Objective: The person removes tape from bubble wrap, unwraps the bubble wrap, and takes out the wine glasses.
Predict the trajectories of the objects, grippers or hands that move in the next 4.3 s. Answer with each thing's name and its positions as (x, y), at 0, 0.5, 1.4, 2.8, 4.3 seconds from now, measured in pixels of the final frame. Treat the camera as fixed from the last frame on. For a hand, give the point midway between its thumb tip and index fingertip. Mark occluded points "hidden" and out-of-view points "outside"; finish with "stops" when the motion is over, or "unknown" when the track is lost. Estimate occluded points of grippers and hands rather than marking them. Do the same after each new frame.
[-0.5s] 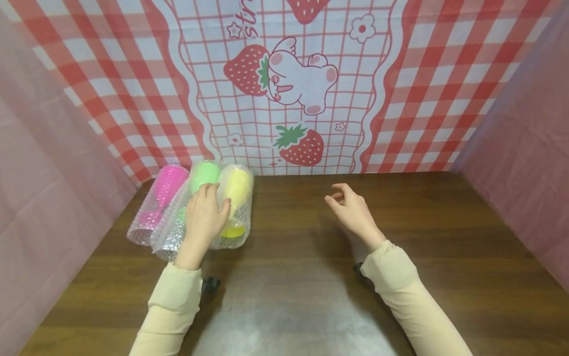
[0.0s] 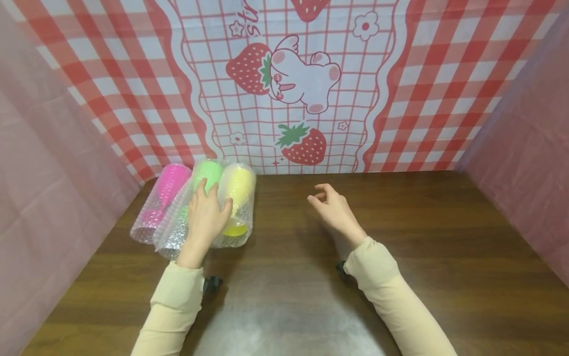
yellow wine glass: (238, 197) (238, 197) (238, 197) (239, 197) (261, 203)
clear bubble wrap sheet: (236, 207) (236, 207) (236, 207) (237, 208) (258, 213)
left hand: (229, 191) (234, 191) (236, 188) (234, 195) (254, 202)
right hand: (316, 191) (299, 186) (280, 197) (257, 216) (276, 207)

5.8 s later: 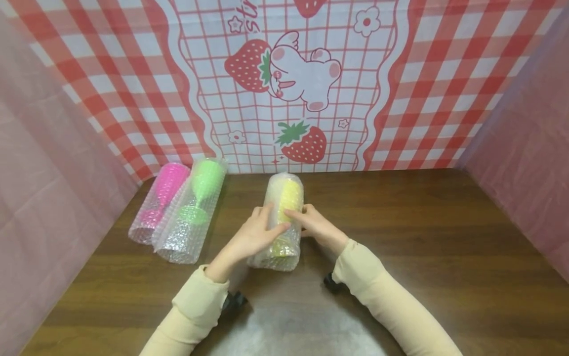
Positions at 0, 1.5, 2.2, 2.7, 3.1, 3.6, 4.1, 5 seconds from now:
yellow wine glass: (286, 213) (308, 226) (323, 232) (331, 237) (336, 239) stops
clear bubble wrap sheet: (282, 222) (305, 238) (323, 246) (331, 252) (339, 256) stops
left hand: (284, 211) (301, 221) (313, 228) (320, 234) (325, 238) (325, 237) (320, 209) (343, 202)
right hand: (294, 212) (322, 223) (338, 229) (347, 234) (353, 237) (354, 237) (358, 224) (348, 218)

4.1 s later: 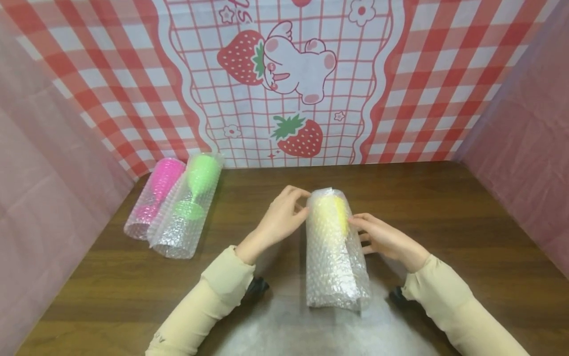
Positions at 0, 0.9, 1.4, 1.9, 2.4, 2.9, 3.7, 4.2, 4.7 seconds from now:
left hand: (316, 203) (338, 196) (331, 194) (329, 194) (330, 194) (331, 195) (325, 186) (319, 188) (325, 185)
right hand: (354, 217) (344, 211) stops

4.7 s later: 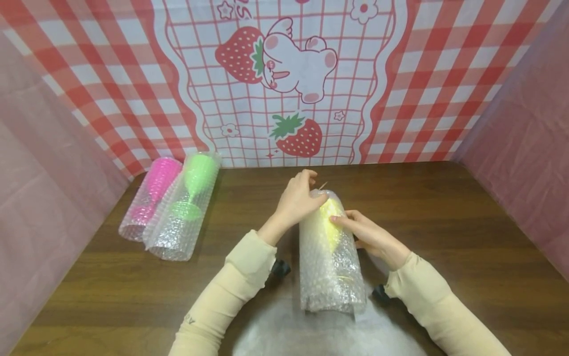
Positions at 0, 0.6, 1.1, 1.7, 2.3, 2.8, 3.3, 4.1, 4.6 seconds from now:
small strip of tape: (323, 186) (322, 187) (319, 185) (319, 185) (316, 183) (314, 182) (312, 183) (307, 181) (302, 180)
left hand: (325, 185) (321, 192) (320, 192) (320, 193) (319, 191) (318, 191) (316, 191) stops
right hand: (341, 215) (341, 216) (343, 212) (331, 199) stops

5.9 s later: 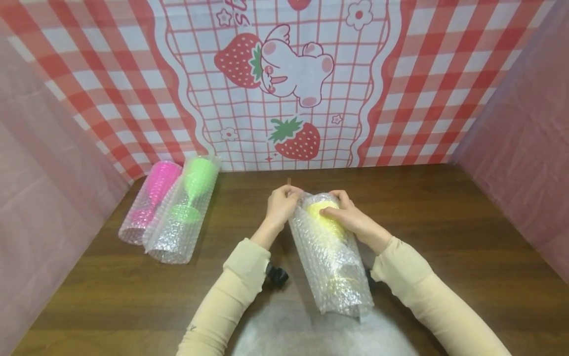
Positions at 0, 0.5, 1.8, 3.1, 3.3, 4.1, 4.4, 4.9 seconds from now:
clear bubble wrap sheet: (331, 255) (331, 255) (328, 253) (321, 252) (321, 252) (316, 252) (311, 253) (311, 252)
small strip of tape: (289, 182) (284, 182) (273, 184) hidden hidden hidden hidden hidden
left hand: (306, 191) (303, 192) (295, 191) (286, 194) (285, 195) (279, 200) (278, 199) (285, 194)
right hand: (330, 202) (332, 202) (338, 204) (337, 204) (337, 204) (342, 205) stops

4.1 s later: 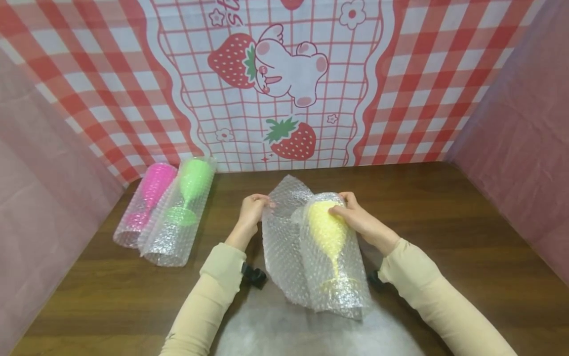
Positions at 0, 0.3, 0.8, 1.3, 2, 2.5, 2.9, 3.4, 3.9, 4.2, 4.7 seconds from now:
yellow wine glass: (332, 240) (332, 240) (333, 241) (330, 245) (335, 248) (337, 246) (341, 243) (345, 240) (348, 238) (349, 237) (352, 235)
left hand: (276, 200) (275, 200) (281, 194) (285, 194) (283, 194) (277, 195) (275, 196) (271, 197) (268, 197) stops
right hand: (339, 204) (339, 204) (339, 201) (320, 203) (324, 211) (332, 208) (340, 205) (348, 199) (358, 197) (364, 194) (373, 193)

